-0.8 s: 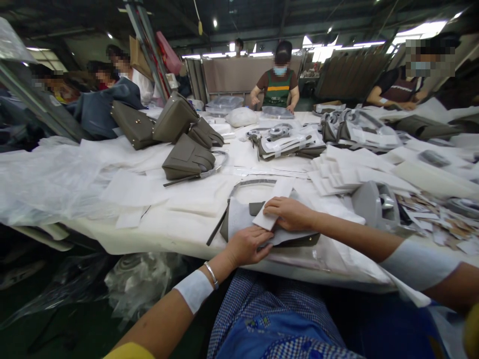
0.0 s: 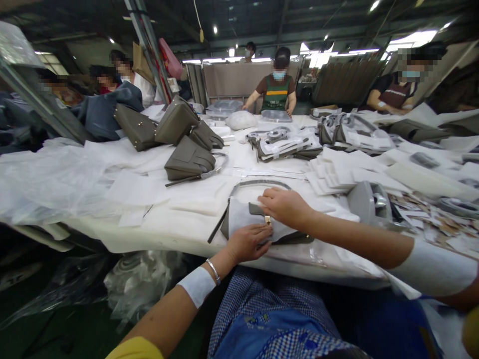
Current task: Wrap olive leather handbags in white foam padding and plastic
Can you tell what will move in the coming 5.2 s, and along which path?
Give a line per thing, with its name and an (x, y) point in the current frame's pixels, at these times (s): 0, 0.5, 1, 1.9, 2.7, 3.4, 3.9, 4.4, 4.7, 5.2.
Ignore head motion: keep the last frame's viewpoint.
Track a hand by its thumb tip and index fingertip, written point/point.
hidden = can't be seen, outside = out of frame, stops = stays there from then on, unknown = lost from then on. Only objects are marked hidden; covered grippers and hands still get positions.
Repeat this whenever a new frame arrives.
white rectangular foam pad: (269, 207) (269, 210) (261, 223) (270, 219) (266, 219) hidden hidden (271, 216) stops
thin translucent wrapping strip: hidden hidden hidden hidden hidden hidden (429, 331) (294, 246) hidden hidden
left hand: (270, 244)/(276, 233) (271, 244)/(276, 233) (270, 244)/(273, 233) (276, 241)/(278, 221) (269, 238)/(279, 223) unknown
right hand: (262, 208)/(262, 205) (283, 216)/(275, 206) (275, 225)/(263, 220) (277, 242)/(272, 226) (441, 298)/(435, 295) outside (411, 304)/(395, 281) (301, 251)/(289, 242) (281, 240)/(275, 234) (303, 232)/(290, 219)

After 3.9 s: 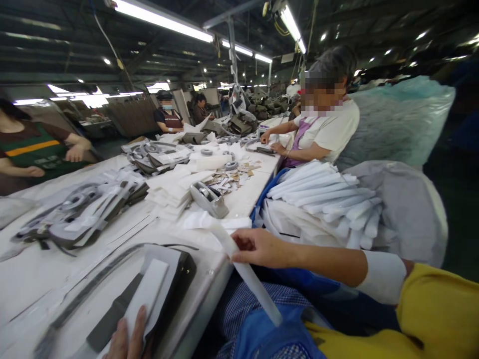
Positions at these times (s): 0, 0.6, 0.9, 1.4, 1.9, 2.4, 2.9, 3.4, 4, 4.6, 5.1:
olive handbag with white cover sheet: (133, 307) (132, 316) (130, 316) (129, 318) (130, 314) (129, 319) (118, 328) (118, 327) (112, 331) (126, 323) (139, 319)
white rectangular foam pad: hidden (133, 315) (130, 317) (127, 323) (131, 319) (129, 326) (113, 344) (108, 344) (100, 348) (125, 328) (140, 323)
thin translucent wrapping strip: (244, 270) (170, 319) hidden hidden hidden hidden hidden hidden (204, 307) (198, 312) (174, 276)
right hand: (233, 263)/(226, 252) (184, 306)/(167, 317) (164, 323)/(154, 327) (180, 276)/(153, 289) (180, 277)/(163, 283) (179, 275)/(177, 261) (177, 275)/(175, 278) (198, 245)/(201, 246) (172, 296)/(165, 290) (202, 253)/(199, 263) (141, 265)/(142, 258)

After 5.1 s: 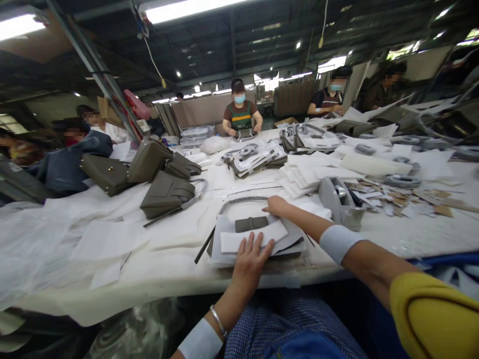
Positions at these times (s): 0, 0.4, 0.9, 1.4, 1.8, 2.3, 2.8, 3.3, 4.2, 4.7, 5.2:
thin translucent wrapping strip: (277, 234) (272, 217) (270, 217) (274, 229) (280, 243) (279, 240) (283, 242) (283, 241) (288, 272) stops
left hand: (263, 254)/(272, 241) (260, 255)/(269, 242) (259, 253)/(268, 240) (258, 250)/(267, 236) (273, 254)/(275, 232) (278, 257)/(282, 237) (276, 255)/(281, 238) (277, 255)/(282, 237) (279, 254)/(283, 237) (275, 255)/(284, 244) (274, 255)/(283, 245)
right hand: (263, 209)/(265, 205) (264, 208)/(267, 204) (267, 210)/(263, 210) (288, 241)/(269, 237) (289, 248)/(275, 243) (269, 221)/(263, 218) (270, 220)/(267, 222) (294, 270)/(287, 261) (298, 291)/(295, 293) (301, 254)/(285, 246) (298, 285)/(284, 279)

